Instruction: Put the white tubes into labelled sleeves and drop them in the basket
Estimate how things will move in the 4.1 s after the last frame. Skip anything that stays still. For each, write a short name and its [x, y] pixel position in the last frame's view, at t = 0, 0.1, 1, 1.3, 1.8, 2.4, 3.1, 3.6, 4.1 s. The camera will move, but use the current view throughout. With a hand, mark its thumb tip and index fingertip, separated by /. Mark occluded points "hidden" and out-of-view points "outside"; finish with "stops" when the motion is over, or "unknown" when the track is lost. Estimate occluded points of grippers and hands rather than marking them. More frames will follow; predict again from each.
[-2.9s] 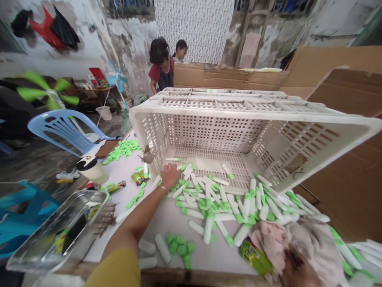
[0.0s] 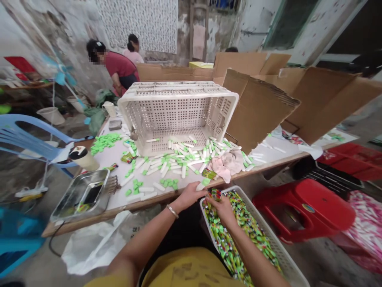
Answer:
stack of printed sleeves: [214, 194] [217, 198] [226, 197] [225, 198] [226, 190] [232, 192] [222, 185] [216, 188] [222, 190]
white tube with green cap: [202, 184] [201, 182] [209, 191] [210, 193] [216, 195] [225, 199] hidden hidden hidden
left hand: [208, 192]/[206, 190] [203, 187]/[201, 186] [207, 185]/[208, 187] [210, 187]/[211, 188] [217, 189]/[217, 191] [228, 198]/[227, 194] [185, 173]/[183, 171] [209, 187]/[208, 187] [211, 186]/[209, 186]
right hand: [207, 197]/[206, 201] [209, 200]/[210, 205] [218, 205]/[221, 207] [217, 208]/[218, 206] [217, 199]/[216, 200] [224, 202]/[227, 206] [215, 187]/[215, 188] [209, 195]/[207, 188] [219, 186]/[215, 186]

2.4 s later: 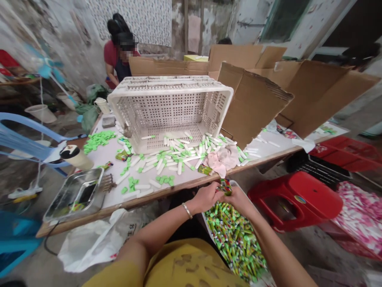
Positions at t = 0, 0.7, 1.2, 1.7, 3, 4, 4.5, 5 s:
stack of printed sleeves: [226, 187] [216, 180] [210, 184] [217, 185] [220, 185] [217, 185] [224, 184] [224, 186]
left hand: [222, 192]/[221, 189] [181, 170]/[179, 168] [204, 183]/[203, 183] [205, 182]/[204, 182] [207, 181]/[209, 184] [201, 180]/[203, 185] [194, 175]/[196, 170] [198, 174]/[200, 175]
right hand: [218, 197]/[221, 200] [209, 183]/[210, 184] [203, 190]/[202, 184] [213, 181]/[209, 182] [210, 187]/[210, 186] [206, 185]/[208, 189] [215, 184]/[214, 185] [212, 188]/[214, 192]

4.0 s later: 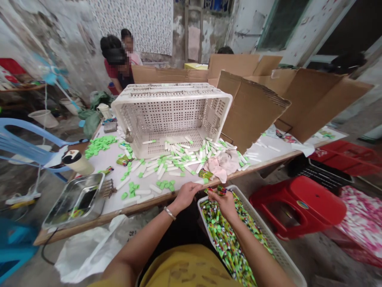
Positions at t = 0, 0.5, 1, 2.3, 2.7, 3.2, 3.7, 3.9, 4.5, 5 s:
stack of printed sleeves: [218, 191] [225, 190] [225, 191] [216, 190] [229, 184] [225, 180] [228, 182] [226, 182] [224, 181] [222, 191]
white tube with green cap: [200, 183] [200, 179] [205, 186] [207, 194] [208, 187] [210, 184] [215, 186] [214, 185] [218, 180] [220, 186]
left hand: [202, 186]/[205, 190] [195, 180]/[197, 175] [199, 180]/[202, 180] [205, 189]/[207, 190] [202, 183]/[204, 184] [207, 187]/[208, 183] [211, 191]/[212, 181] [212, 190]/[213, 180] [211, 186]/[212, 178] [204, 173]/[211, 174]
right hand: [208, 191]/[210, 195] [216, 189]/[216, 190] [214, 194]/[216, 198] [209, 201]/[211, 203] [225, 178]/[220, 183] [217, 178]/[212, 178] [221, 180]/[213, 178] [218, 182]/[212, 179] [213, 182]/[212, 182] [213, 188]/[213, 189]

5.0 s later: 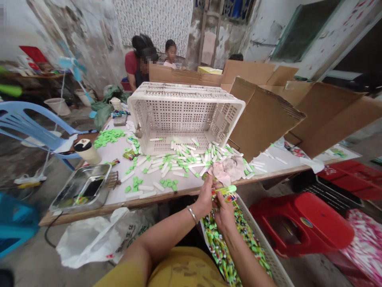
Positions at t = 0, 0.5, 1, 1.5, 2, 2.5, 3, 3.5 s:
stack of printed sleeves: [227, 196] [242, 213] [217, 177] [245, 191] [237, 201] [228, 195] [233, 197] [236, 199]
white tube with green cap: hidden hidden [206, 180] [229, 192] [221, 188] [213, 185] [215, 185] [208, 184]
left hand: [211, 176]/[216, 178] [178, 174]/[181, 174] [203, 181]/[203, 185] [229, 193]/[229, 196] unknown
right hand: [218, 192]/[217, 193] [232, 208]/[233, 212] [211, 178]/[211, 182] [233, 188]/[235, 197] [230, 199]/[227, 198] [219, 197]/[219, 194] [221, 196]/[223, 198] [226, 199]/[225, 201]

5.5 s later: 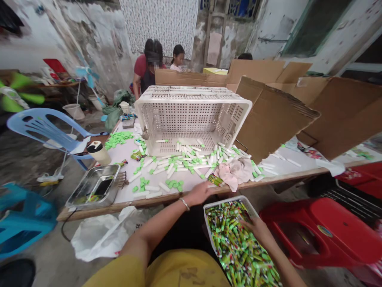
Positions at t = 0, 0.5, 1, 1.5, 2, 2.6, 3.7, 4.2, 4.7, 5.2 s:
stack of printed sleeves: [245, 217] [233, 201] [222, 193] [236, 197] [240, 200] [235, 199] [236, 194] [229, 195] [227, 194] [230, 200]
white tube with green cap: hidden hidden [212, 185] [210, 182] [217, 185] [215, 185] [209, 186] [210, 193] [214, 197] [218, 203]
left hand: [212, 190]/[212, 186] [170, 172]/[171, 172] [216, 192]/[215, 191] [210, 187]/[210, 187] [214, 188]/[215, 185] [223, 196]/[220, 193] [205, 186]/[208, 186] [209, 190]/[210, 193] [220, 199]/[217, 199] [219, 193]/[217, 197]
right hand: [240, 221]/[245, 226] [228, 196]/[225, 195] [212, 197]/[213, 195] [225, 197]/[225, 200] [229, 200]/[229, 202] [223, 200]/[223, 200] [224, 195]/[225, 194] [219, 201]/[218, 198] [217, 204]/[215, 199] [221, 210]/[222, 210]

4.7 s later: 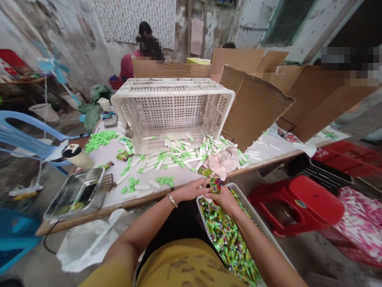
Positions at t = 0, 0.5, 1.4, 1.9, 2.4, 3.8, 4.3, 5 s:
stack of printed sleeves: [215, 185] [218, 190] [217, 188] [240, 210] [211, 180] [224, 187] [218, 186] [222, 190]
white tube with green cap: [203, 189] [208, 194] [210, 192] hidden hidden hidden hidden hidden
white tube with green cap: hidden hidden hidden hidden hidden [202, 184] [200, 196] [198, 175]
left hand: [209, 190]/[206, 191] [207, 184]/[206, 188] [213, 194]/[213, 186] [185, 175]/[185, 175] [170, 165]/[173, 164] [208, 174]/[208, 174] [209, 184]/[207, 186] [192, 167]/[195, 168]
right hand: [206, 195]/[205, 191] [210, 200]/[211, 200] [208, 194]/[209, 197] [232, 202]/[235, 209] [204, 181]/[204, 181] [215, 188]/[214, 190] [208, 189]/[210, 190] [213, 190]/[212, 193]

